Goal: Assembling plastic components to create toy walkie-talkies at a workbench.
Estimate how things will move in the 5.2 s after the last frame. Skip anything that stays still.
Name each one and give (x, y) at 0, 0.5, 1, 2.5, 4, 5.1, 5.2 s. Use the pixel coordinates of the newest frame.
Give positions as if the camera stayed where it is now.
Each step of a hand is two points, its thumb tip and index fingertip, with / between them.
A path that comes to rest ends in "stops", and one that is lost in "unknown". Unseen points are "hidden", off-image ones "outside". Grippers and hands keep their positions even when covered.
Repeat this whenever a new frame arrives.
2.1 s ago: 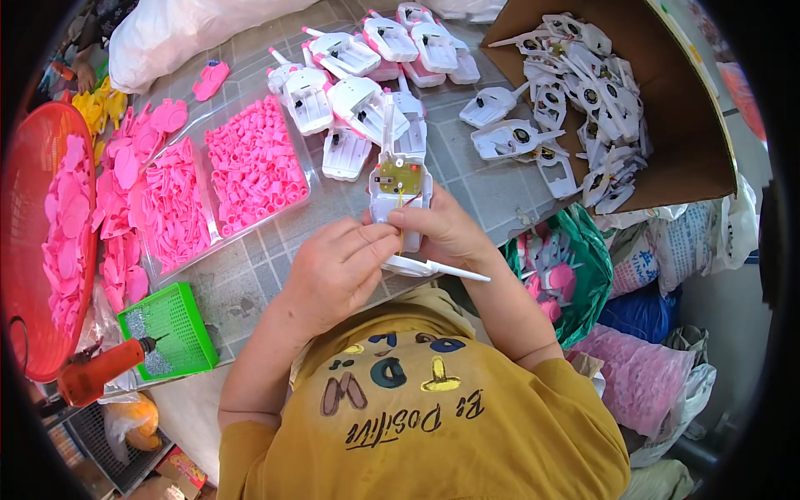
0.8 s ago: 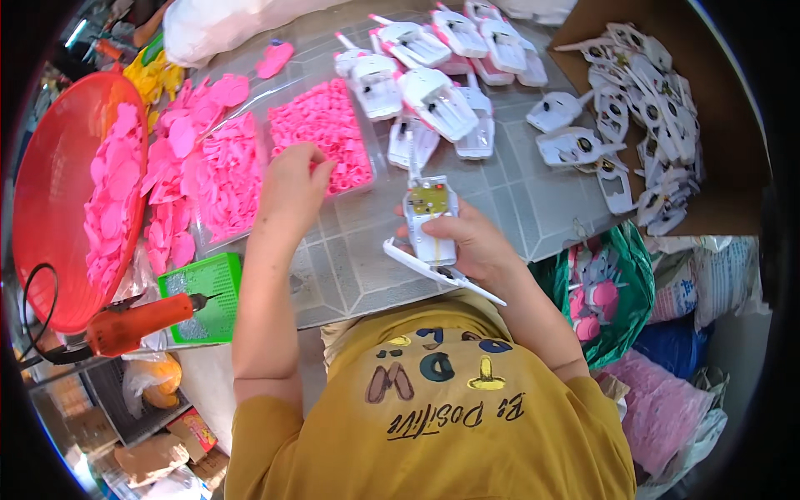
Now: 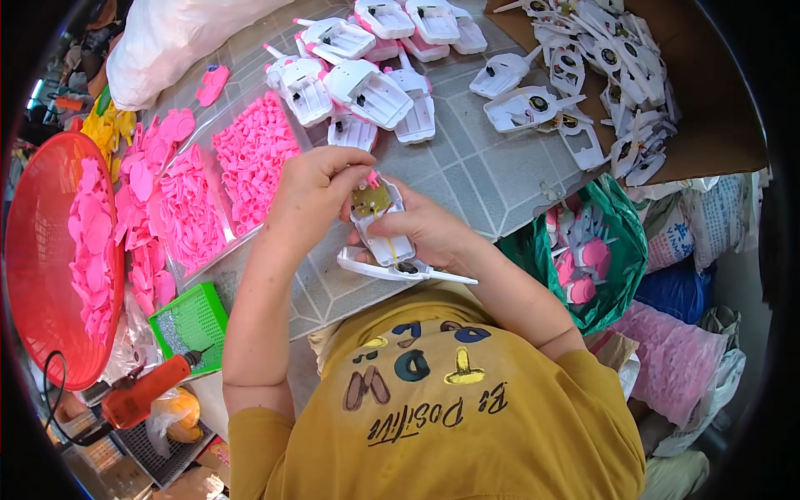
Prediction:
white walkie-talkie body with circuit board: (380, 217) (379, 220) (388, 206) (387, 210) (388, 211) (416, 174) (412, 174)
white front shell with speaker: (390, 270) (387, 272) (390, 258) (391, 266) (401, 268) (381, 231) (385, 233)
small pink knob: (372, 179) (373, 181) (390, 162) (386, 162) (388, 164) (425, 127) (418, 131)
pink side button: hidden hidden hidden (353, 206) (357, 202) (389, 150) (386, 153)
left hand: (360, 172)/(369, 166) (364, 168)/(371, 160) (196, 182)/(191, 173) (344, 206)/(350, 184) (350, 201)/(349, 181) (396, 281)/(379, 212) (399, 285)/(384, 214)
right hand: (372, 229)/(356, 186) (372, 232)/(355, 187) (384, 219)/(365, 185) (379, 217)/(359, 186) (380, 223)/(363, 190) (409, 171)/(396, 138) (403, 172)/(400, 134)

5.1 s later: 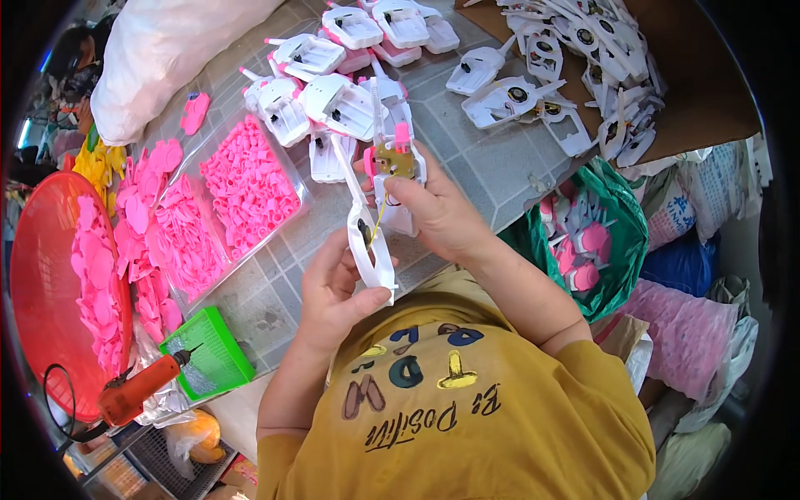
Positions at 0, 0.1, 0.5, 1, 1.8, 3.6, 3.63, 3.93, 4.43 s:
white walkie-talkie body with circuit board: (398, 182) (394, 183) (393, 188) (373, 199) (374, 208) (390, 234) (389, 233) (379, 232) (373, 251)
white front shell with speaker: (369, 244) (372, 245) (353, 227) (346, 212) (359, 210) (390, 247) (388, 246) (385, 244) (375, 253)
small pink knob: (401, 135) (395, 140) (392, 144) (354, 159) (360, 167) (393, 200) (390, 201) (376, 197) hidden
pink side button: (369, 162) (365, 166) (364, 173) hidden hidden (358, 236) (357, 235) (350, 236) (343, 250)
left hand: (388, 292)/(365, 224) (391, 296)/(371, 226) (373, 258)/(336, 203) (361, 246)/(339, 201) (375, 253)/(350, 207) (352, 205)/(341, 174) (353, 199)/(346, 170) (330, 190)/(333, 172) (211, 178)/(206, 163)
right hand: (389, 182)/(374, 149) (384, 183)/(379, 144) (380, 195)/(372, 155) (361, 205)/(358, 170) (358, 204)/(361, 177) (372, 232)/(365, 209) (369, 234)/(364, 213) (361, 236)/(351, 210) (335, 208)/(330, 219)

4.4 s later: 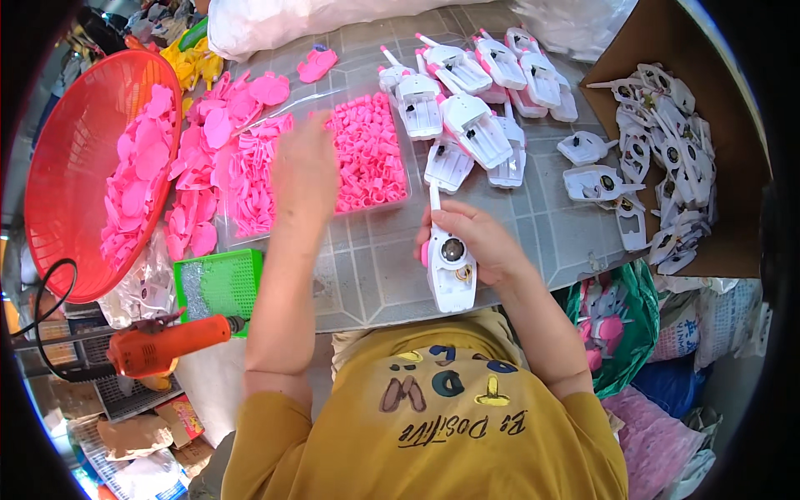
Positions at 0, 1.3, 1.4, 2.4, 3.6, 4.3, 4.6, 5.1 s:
white walkie-talkie body with circuit board: (451, 265) (444, 276) (444, 276) (467, 267) (466, 239) (476, 231) (475, 232) (490, 232)
white front shell with speaker: (452, 267) (450, 279) (451, 280) (466, 272) (469, 242) (492, 218) (489, 219) (489, 232)
small pink knob: hidden (452, 229) (452, 229) hidden (495, 197) (515, 208) (512, 208) (520, 192)
pink side button: (425, 254) (422, 265) (422, 266) (443, 248) (449, 214) hidden hidden hidden
pink antenna cap: hidden (417, 189) (416, 189) (467, 180) (483, 149) (518, 154) (513, 153) (542, 148)
pink oval faceplate: hidden hidden hidden hidden (429, 285) (473, 242) (473, 239) (482, 226)
left hand: (329, 132)/(327, 116) (416, 186)/(425, 178) (417, 187)/(426, 179) (221, 160)/(208, 158) (407, 271)/(450, 259) (466, 276)/(472, 218) (458, 274)/(477, 221) (480, 275)/(478, 200)
right hand: (435, 214)/(424, 221) (429, 230)/(410, 218) (429, 230)/(410, 219) (469, 214)/(453, 209) (517, 196)/(469, 182) (532, 206)/(497, 176) (522, 209)/(494, 180) (532, 213)/(499, 175)

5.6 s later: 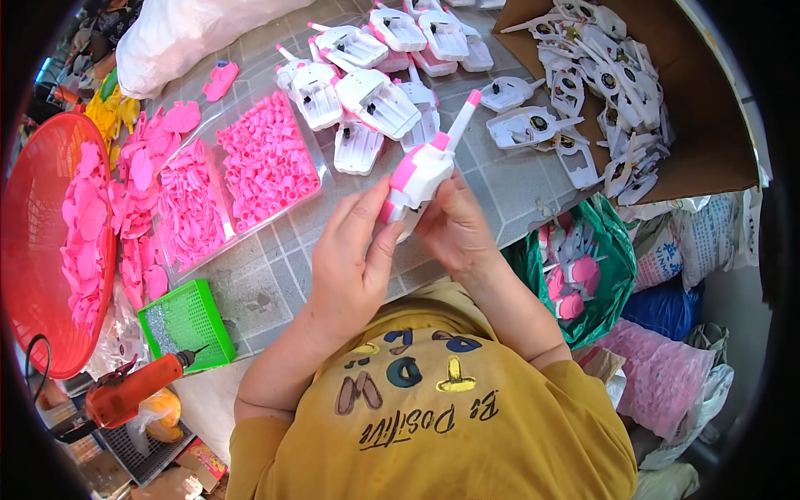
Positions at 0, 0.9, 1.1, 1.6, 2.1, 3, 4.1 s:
white walkie-talkie body with circuit board: (421, 185) (386, 198) (422, 160) (459, 141) (457, 114) (472, 130) (472, 130)
pink antenna cap: (474, 97) (323, 168) (366, 130) (450, 69) (433, 72) stops
pink oval faceplate: (401, 179) (397, 191) (438, 159) hidden hidden hidden hidden
white walkie-talkie body with circuit board: (508, 92) (508, 92) (508, 92) (508, 92) (508, 92) (491, 98) (418, 227)
white front shell with speaker: (522, 127) (522, 127) (522, 127) (522, 127) (522, 127) (515, 138) (367, 215)
left hand: (399, 230)/(385, 176) (407, 215)/(363, 166) (393, 216)/(351, 165) (386, 246)/(386, 222) (404, 255)/(407, 238) (425, 267)/(428, 257) (375, 255)/(355, 175)
right hand: (447, 183)/(419, 149) (396, 219)/(400, 179) (422, 171)/(442, 138) (461, 119)/(479, 108) (462, 113)/(473, 96) (482, 108)/(491, 79) (433, 269)/(418, 182)

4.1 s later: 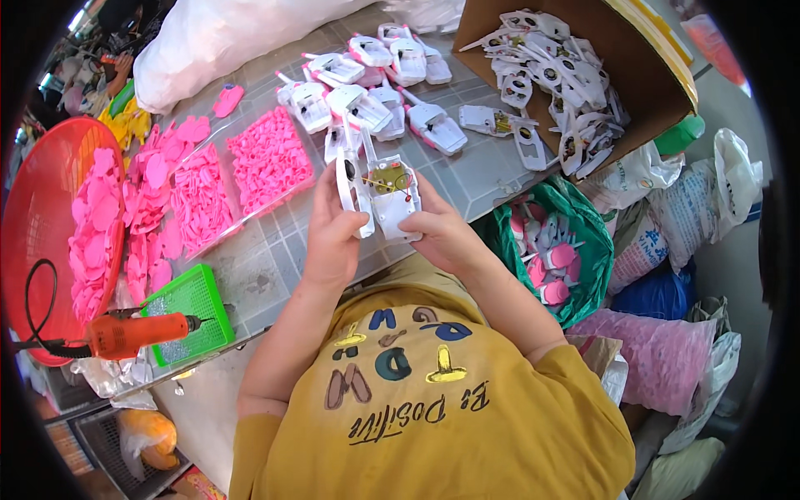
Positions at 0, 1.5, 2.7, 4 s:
white walkie-talkie body with circuit board: (395, 197) (365, 158) (360, 200) (357, 210)
white front shell with speaker: (354, 191) (337, 188) (364, 246) (356, 254)
left hand: (360, 215)/(343, 159) (346, 202)/(340, 165) (291, 175)/(289, 166) (341, 168)/(345, 163)
right hand: (409, 226)/(393, 164) (361, 164)/(357, 144) (360, 202)/(345, 187) (353, 210)/(343, 184)

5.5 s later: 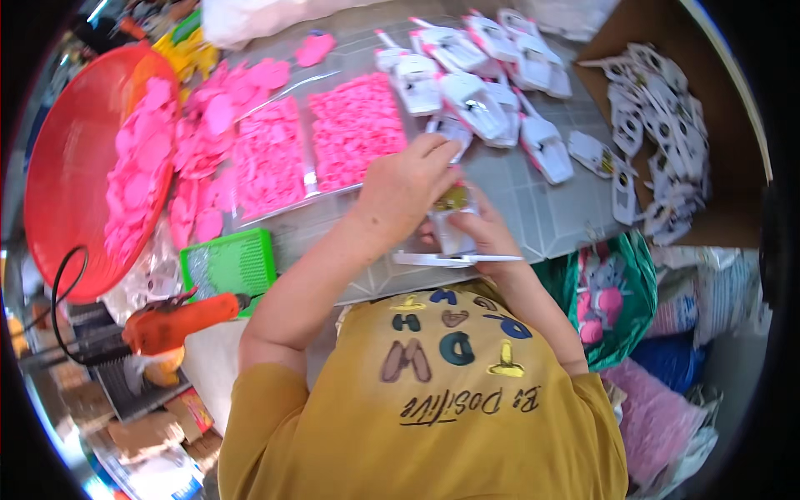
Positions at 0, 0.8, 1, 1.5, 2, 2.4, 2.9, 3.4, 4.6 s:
white walkie-talkie body with circuit board: (454, 215) (474, 205) (465, 199) (464, 200) (462, 206) (458, 213) (459, 215) (466, 207) (464, 220)
white front shell with speaker: (440, 260) (460, 247) (451, 250) (457, 252) (454, 254) (452, 260) (451, 262) (458, 255) (454, 273)
small pink knob: hidden (488, 161) (479, 154) (478, 159) (472, 160) (466, 166) (465, 167) (476, 161) (477, 176)
pink side button: hidden hidden hidden (424, 200) (422, 214) (429, 210) (433, 208) (439, 187) (440, 192)
left hand: (445, 170)/(446, 152) (284, 167)/(280, 149) (344, 180)/(354, 162) (415, 202)/(429, 189) (422, 190)/(416, 186) (432, 190)/(424, 187) (440, 190)/(432, 190) (436, 195)/(436, 176) (439, 200)/(439, 185)
right hand: (453, 216)/(440, 185) (475, 205)/(464, 170) (468, 203)/(452, 166) (466, 202)/(452, 168) (463, 205)/(448, 175) (456, 211)/(447, 179) (453, 214)/(449, 178) (463, 206)/(457, 174) (458, 218)/(453, 181)

